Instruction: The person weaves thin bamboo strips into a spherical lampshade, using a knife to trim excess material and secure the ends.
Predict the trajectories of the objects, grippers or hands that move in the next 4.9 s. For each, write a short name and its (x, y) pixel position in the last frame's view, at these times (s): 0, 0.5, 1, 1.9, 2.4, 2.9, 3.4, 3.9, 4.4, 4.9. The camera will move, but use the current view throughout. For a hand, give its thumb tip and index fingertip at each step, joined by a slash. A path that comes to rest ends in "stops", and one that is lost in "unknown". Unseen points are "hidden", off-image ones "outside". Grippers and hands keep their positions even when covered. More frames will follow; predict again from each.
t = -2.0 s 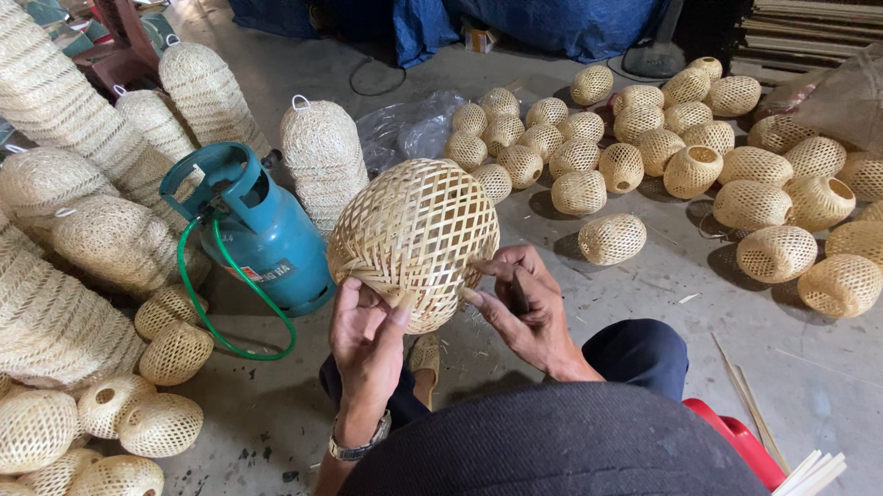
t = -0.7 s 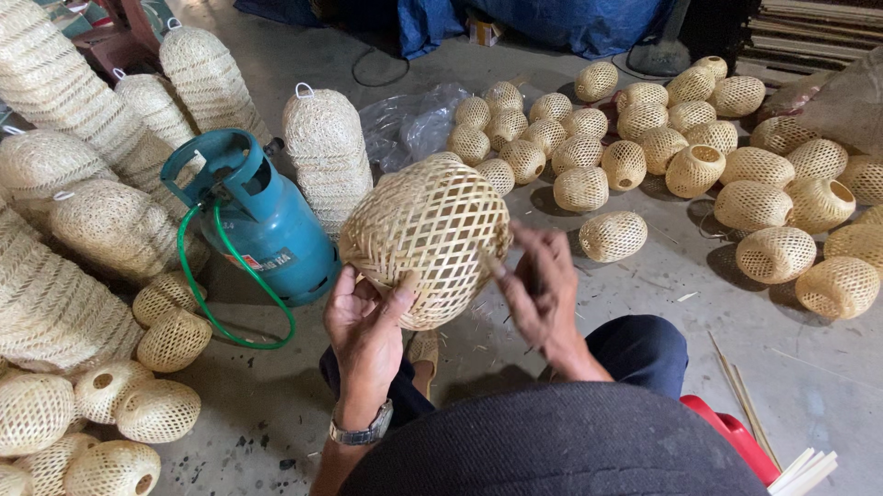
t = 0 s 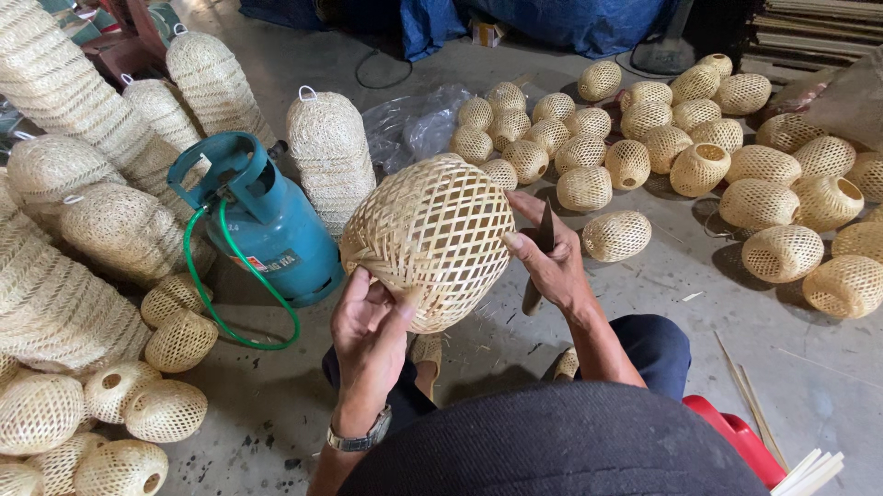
wooden-handled knife: (539, 259) (546, 260) (514, 326) (525, 305) (523, 312) (519, 313) (519, 311) (513, 317) (514, 318) (512, 309)
left hand: (410, 302)/(394, 250) (427, 309)/(393, 251) (429, 312)/(390, 254) (432, 315)/(395, 257) (430, 315)/(389, 255) (431, 315)/(393, 252) (427, 314)/(388, 252) (427, 312)/(386, 251) (429, 308)/(398, 251) (422, 311)/(396, 253)
right hand: (508, 237)/(509, 196) (512, 245)/(520, 198) (473, 301)/(475, 281) (482, 309)/(476, 282) (481, 309)/(477, 285) (479, 309)/(475, 285) (478, 315)/(469, 285) (472, 311)/(474, 286) (473, 323)/(461, 288) (476, 331)/(460, 297)

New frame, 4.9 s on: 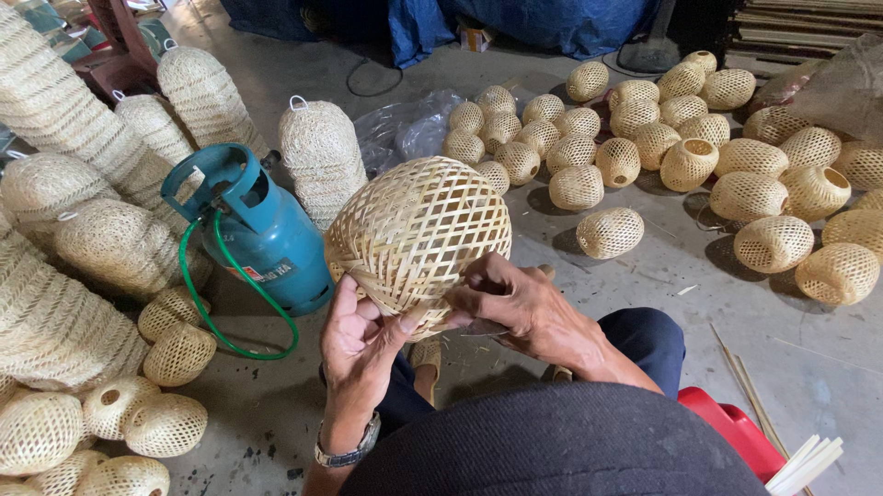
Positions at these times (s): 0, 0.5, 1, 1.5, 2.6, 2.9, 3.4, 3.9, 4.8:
woven bamboo lampshade: (418, 242) (420, 246) (420, 243) (406, 229) (407, 237) (405, 235) (403, 236) (407, 236) (418, 242)
wooden-handled knife: (499, 309) (495, 310) (488, 311) (486, 313) (483, 313) (485, 313) (522, 277) (496, 297) (534, 264)
left hand: (410, 314)/(384, 258) (413, 309)/(386, 254) (414, 307)/(390, 251) (417, 307)/(372, 248) (406, 302)/(377, 250) (404, 301)/(373, 251) (386, 285)/(367, 246) (396, 292)/(379, 254) (379, 279)/(378, 239)
right hand: (466, 332)/(448, 300) (465, 325)/(447, 298) (462, 318)/(446, 292) (463, 320)/(452, 288) (457, 314)/(438, 285) (456, 319)/(435, 292) (481, 278)/(480, 257) (450, 319)/(424, 282) (502, 238)/(501, 202)

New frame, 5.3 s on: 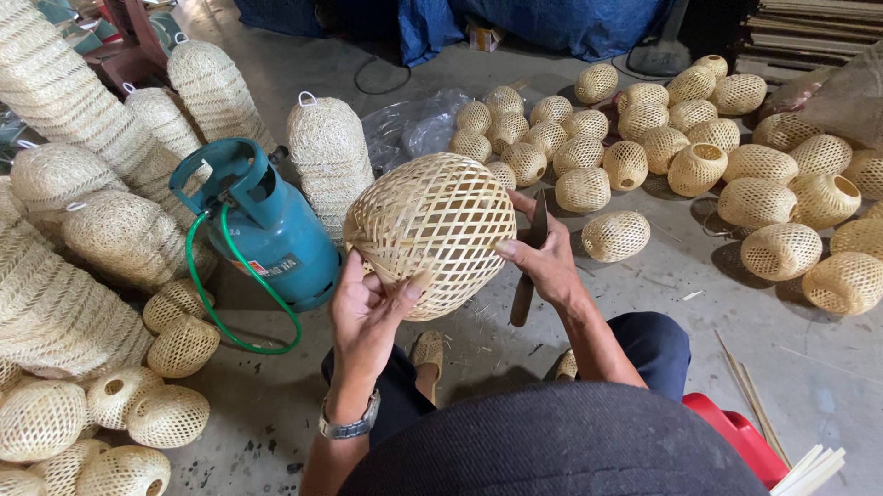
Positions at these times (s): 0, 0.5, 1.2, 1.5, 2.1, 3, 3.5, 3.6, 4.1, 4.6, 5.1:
woven bamboo lampshade: (430, 236) (431, 238) (434, 245) (437, 244) (450, 248) (453, 255) (450, 261) (449, 262) (443, 257) (441, 248) (434, 250)
wooden-handled knife: (531, 258) (532, 257) (533, 263) (538, 265) (551, 264) (551, 259) (548, 261) (547, 261) (550, 257) (524, 318) (515, 327)
left hand: (419, 284)/(393, 235) (424, 287)/(397, 236) (428, 278)/(407, 236) (409, 271)/(396, 232) (424, 287)/(409, 241) (436, 314)/(408, 264) (443, 319)/(421, 260) (444, 318)/(422, 259) (440, 314)/(421, 263) (442, 316)/(419, 264) (436, 318)/(413, 267)
right hand: (499, 249)/(509, 195) (506, 236)/(500, 196) (502, 229)/(498, 206) (508, 235)/(500, 199) (516, 219)/(507, 205) (527, 234)/(513, 202) (522, 237)/(508, 209) (521, 237)/(506, 209) (514, 254)/(526, 216) (481, 321)/(477, 293) (481, 312)/(473, 289)

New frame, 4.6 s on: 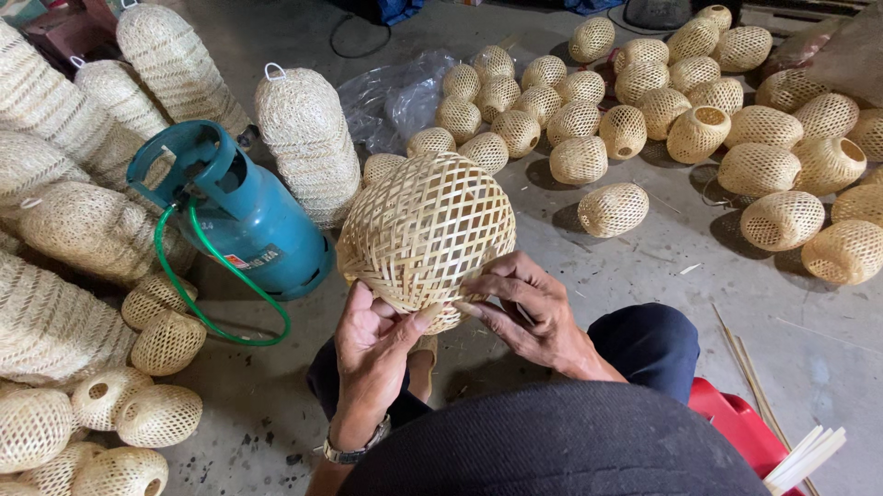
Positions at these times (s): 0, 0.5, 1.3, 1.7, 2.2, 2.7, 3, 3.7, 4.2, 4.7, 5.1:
woven bamboo lampshade: (426, 240) (419, 242) (416, 234) (416, 231) (415, 233) (413, 236) (414, 235) (412, 226) (409, 221) stops
wooden-handled knife: (517, 311) (509, 321) (509, 299) (510, 300) (508, 301) (503, 300) (489, 309) (490, 307) (488, 313) (489, 323) (498, 300)
left hand: (430, 313)/(404, 257) (423, 316)/(398, 261) (419, 314)/(396, 258) (417, 313)/(398, 261) (413, 316)/(399, 262) (412, 310)/(398, 258) (377, 288)/(382, 259) (400, 287)/(390, 242) (423, 298)/(398, 254) (408, 292)/(392, 262) (412, 303)/(391, 262)
right hand: (472, 316)/(466, 287) (473, 305)/(462, 282) (469, 307)/(452, 278) (468, 307)/(448, 280) (470, 318)/(447, 286) (466, 317)/(448, 279) (469, 296)/(448, 262) (441, 312)/(441, 281) (440, 317)/(442, 290) (446, 325)/(442, 291) (449, 310)/(452, 267)

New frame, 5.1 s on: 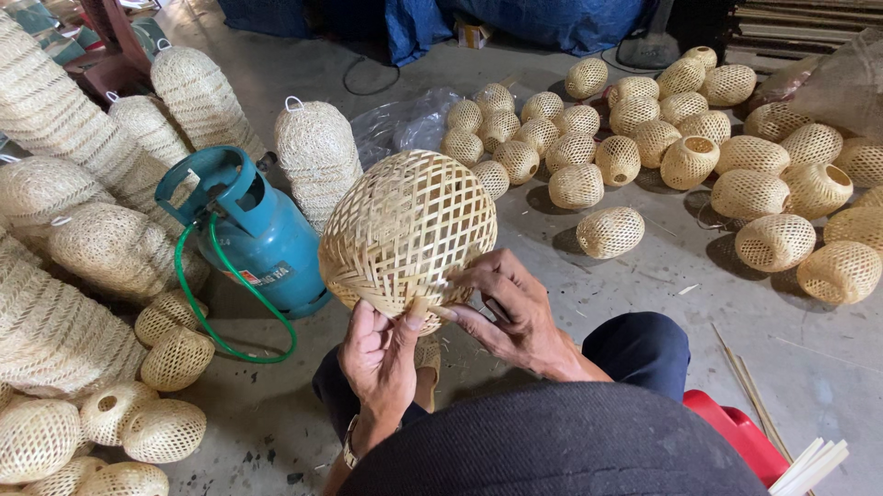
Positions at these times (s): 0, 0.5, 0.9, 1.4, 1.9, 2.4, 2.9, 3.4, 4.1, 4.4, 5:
woven bamboo lampshade: (407, 238) (402, 240) (399, 236) (392, 239) (400, 241) (399, 248) (394, 251) (400, 247) (404, 250) (401, 249) (395, 243)
wooden-handled knife: (497, 310) (490, 311) (492, 308) (491, 311) (515, 292) (496, 322) (511, 304) (505, 308) (497, 326) (496, 318) (477, 316)
left hand: (416, 313)/(396, 275) (414, 319)/(399, 291) (404, 308)/(395, 296) (407, 311)/(399, 291) (406, 323)/(383, 291) (414, 331)/(393, 305) (407, 331)/(389, 300) (406, 333)/(388, 301) (413, 327)/(392, 298) (410, 328)/(390, 298) (402, 320)/(378, 286)
right hand: (451, 319)/(453, 279) (445, 325)/(444, 291) (449, 321)/(444, 286) (451, 322)/(446, 288) (464, 308)/(480, 252) (458, 307)/(453, 282) (468, 315)/(452, 284) (462, 314)/(453, 286) (466, 325)/(448, 295) (455, 325)/(436, 294) (458, 327)/(429, 288)

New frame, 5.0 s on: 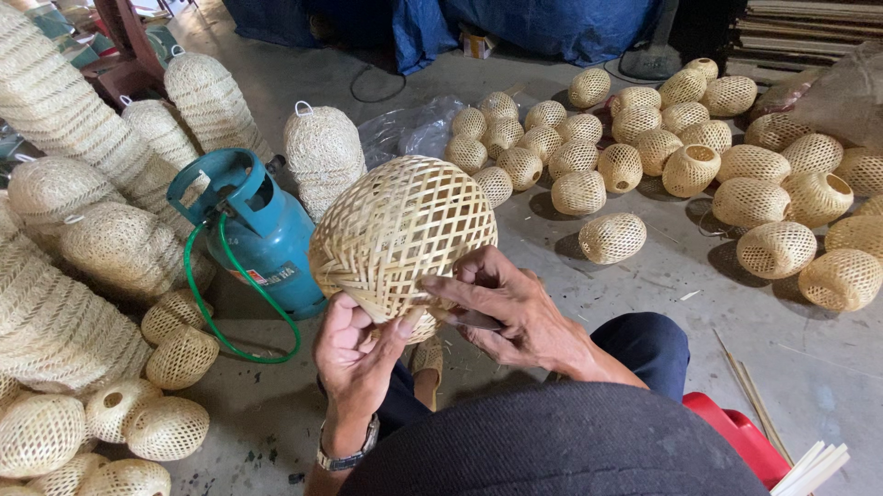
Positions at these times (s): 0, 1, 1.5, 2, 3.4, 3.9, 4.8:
woven bamboo lampshade: (403, 244) (408, 251) (404, 248) (403, 244) (411, 246) (417, 259) (421, 258)
wooden-handled knife: (481, 317) (492, 314) (501, 314) (510, 303) (495, 331) (499, 326) (489, 300)
left hand: (408, 320)/(385, 287) (409, 330)/(389, 294) (404, 324)/(382, 288) (409, 326)/(387, 291) (413, 325)/(387, 286) (398, 317)/(400, 294) (401, 307)/(402, 283)
right hand: (463, 327)/(436, 288) (459, 325)/(440, 300) (465, 318)/(451, 289) (459, 309)/(451, 284) (457, 316)/(451, 289) (457, 343)/(448, 300) (457, 334)/(445, 290)

